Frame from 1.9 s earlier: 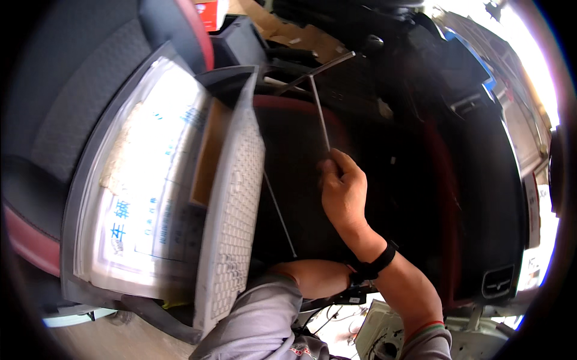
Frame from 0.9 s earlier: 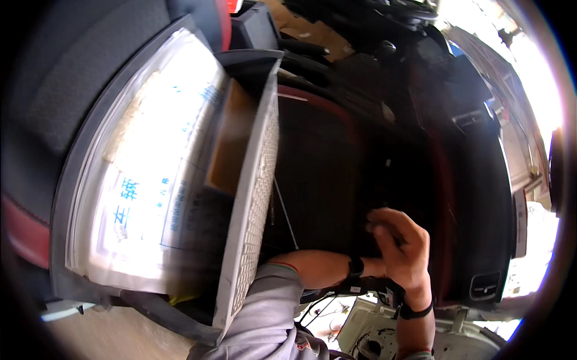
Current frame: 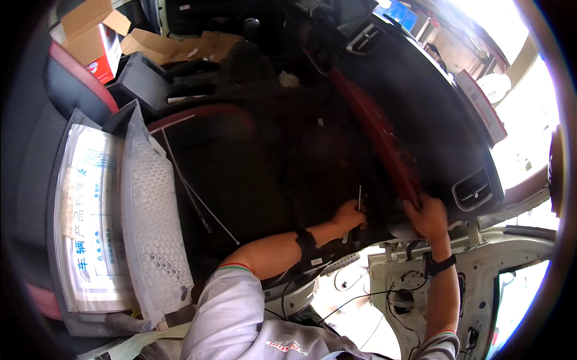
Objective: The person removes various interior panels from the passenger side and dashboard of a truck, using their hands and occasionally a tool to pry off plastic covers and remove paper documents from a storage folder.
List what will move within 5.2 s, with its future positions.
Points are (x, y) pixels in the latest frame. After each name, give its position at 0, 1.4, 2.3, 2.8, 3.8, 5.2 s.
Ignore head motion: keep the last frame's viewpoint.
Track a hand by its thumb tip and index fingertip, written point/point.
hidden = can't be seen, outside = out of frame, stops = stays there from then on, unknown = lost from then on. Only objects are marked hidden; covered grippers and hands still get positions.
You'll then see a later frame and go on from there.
black-handled screwdriver: (359, 209) (342, 200) (319, 196) (270, 174) (260, 173) (263, 171)
left hand: (364, 217)/(365, 211) (348, 192)/(353, 194) (331, 184)/(331, 184) (276, 174)/(273, 183) (262, 175)/(261, 179) (270, 173)/(267, 181)
right hand: (407, 202)/(416, 200) (406, 202)/(413, 205) (393, 193)/(390, 192) (386, 188)/(382, 188) (394, 192)/(387, 190) (381, 188)/(378, 185)

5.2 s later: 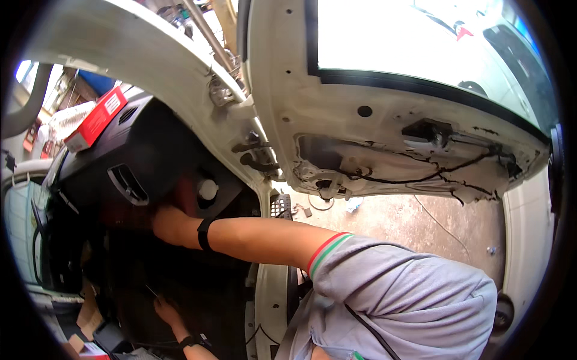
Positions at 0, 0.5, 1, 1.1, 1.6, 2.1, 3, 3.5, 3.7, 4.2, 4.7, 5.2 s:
black-handled screwdriver: (157, 297) (149, 291) (160, 292) (159, 294) (159, 290) (161, 289) (159, 286) (158, 287) (158, 286) (158, 286) (157, 293) (173, 328)
left hand: (158, 293)/(165, 295) (155, 286)/(156, 286) (163, 289)/(169, 290) (163, 290)/(167, 292) (165, 288)/(166, 288) (165, 287)/(166, 285) (164, 286)/(163, 282) (163, 286)/(165, 284) (163, 285)/(165, 283) (163, 284)/(165, 283) (161, 291)/(162, 289) (165, 325)/(170, 321)
right hand: (166, 230)/(166, 228) (158, 222)/(154, 214) (169, 224)/(171, 217) (168, 226)/(169, 216) (166, 221)/(169, 209) (164, 218)/(170, 205) (162, 217)/(170, 202) (163, 213)/(168, 196) (163, 214)/(168, 196) (166, 213)/(169, 197) (178, 213)/(163, 202) (175, 209)/(166, 202)

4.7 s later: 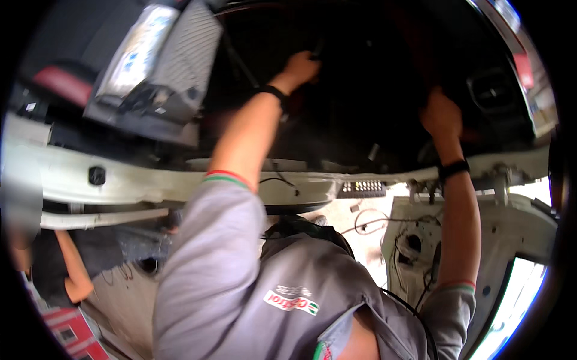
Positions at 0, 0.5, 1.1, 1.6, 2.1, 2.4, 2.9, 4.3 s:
black-handled screwdriver: (315, 56) (271, 70) (269, 70) (268, 68) (267, 69) (271, 73) (269, 75) (268, 69)
left hand: (320, 62)/(319, 61) (277, 60)/(281, 66) (274, 59)/(279, 65) (273, 58)/(278, 64) (272, 58)/(278, 63) (272, 58)/(278, 64) (270, 59)/(277, 65) (272, 62)/(278, 69)
right hand: (426, 108)/(437, 95) (431, 107)/(438, 99) (429, 106)/(442, 99) (432, 108)/(442, 101) (435, 111)/(445, 103) (435, 112)/(448, 102) (430, 111)/(442, 101) (431, 109)/(438, 104)

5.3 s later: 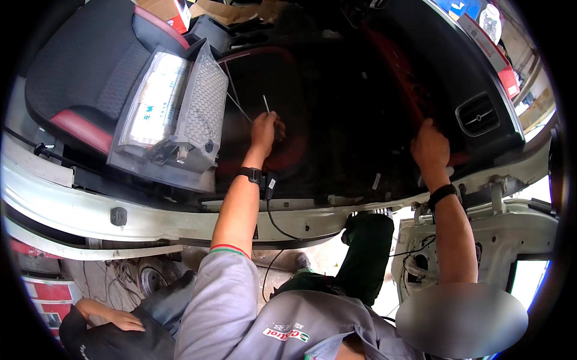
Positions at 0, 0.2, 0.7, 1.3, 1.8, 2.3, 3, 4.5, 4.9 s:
black-handled screwdriver: (270, 117) (270, 118) (266, 117) (264, 117) (263, 117) (256, 116) stops
left hand: (274, 111)/(279, 117) (274, 112)/(279, 118) (267, 112)/(273, 117) (267, 111)/(273, 117) (265, 110)/(271, 115) (260, 107)/(266, 112) stops
right hand: (420, 137)/(428, 128) (420, 138)/(429, 129) (418, 140)/(423, 130) (414, 139)/(419, 130) (415, 134)/(418, 127) (402, 132)/(410, 118) (406, 127)/(410, 120) (403, 120)/(405, 116) (403, 127)/(406, 118)

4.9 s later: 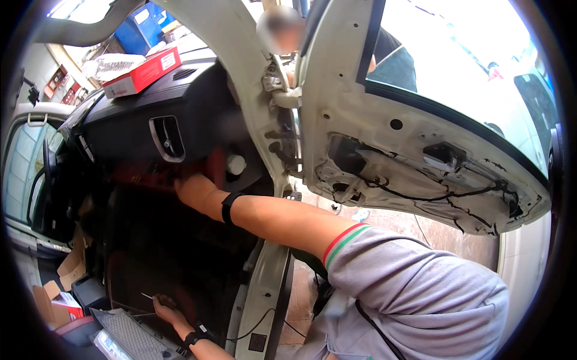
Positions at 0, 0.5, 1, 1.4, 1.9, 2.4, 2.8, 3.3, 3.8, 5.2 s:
right hand: (190, 192)/(184, 185) (197, 188)/(192, 182) (196, 188)/(192, 181) (192, 192)/(186, 184) (186, 191)/(182, 183) (180, 191)/(178, 184) (185, 193)/(183, 188) (193, 184)/(191, 177) (204, 177)/(197, 170) (205, 177)/(196, 165)

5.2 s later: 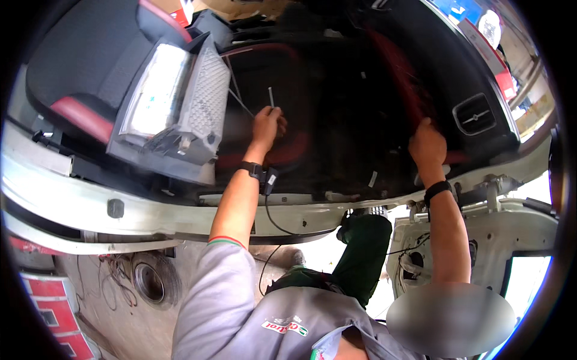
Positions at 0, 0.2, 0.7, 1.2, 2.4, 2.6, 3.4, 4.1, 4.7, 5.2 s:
black-handled screwdriver: (273, 110) (268, 112) (268, 111) (266, 110) (267, 110) (278, 101) (281, 85) (294, 100) hidden hidden
left hand: (278, 108)/(282, 114) (273, 108)/(278, 114) (272, 107)/(276, 113) (269, 104)/(275, 109) (271, 105)/(277, 111) (284, 101)/(283, 106) (281, 87)/(280, 86) (283, 103)/(280, 101) (284, 113)/(278, 115) (281, 115)/(272, 116)
right hand: (417, 136)/(426, 125) (417, 135)/(423, 125) (416, 135)/(420, 127) (415, 132)/(419, 127) (416, 135)/(421, 125) (415, 135)/(422, 128) (419, 168)/(429, 164) (421, 181)/(427, 178) (421, 183)/(425, 177) (409, 126)/(418, 133)

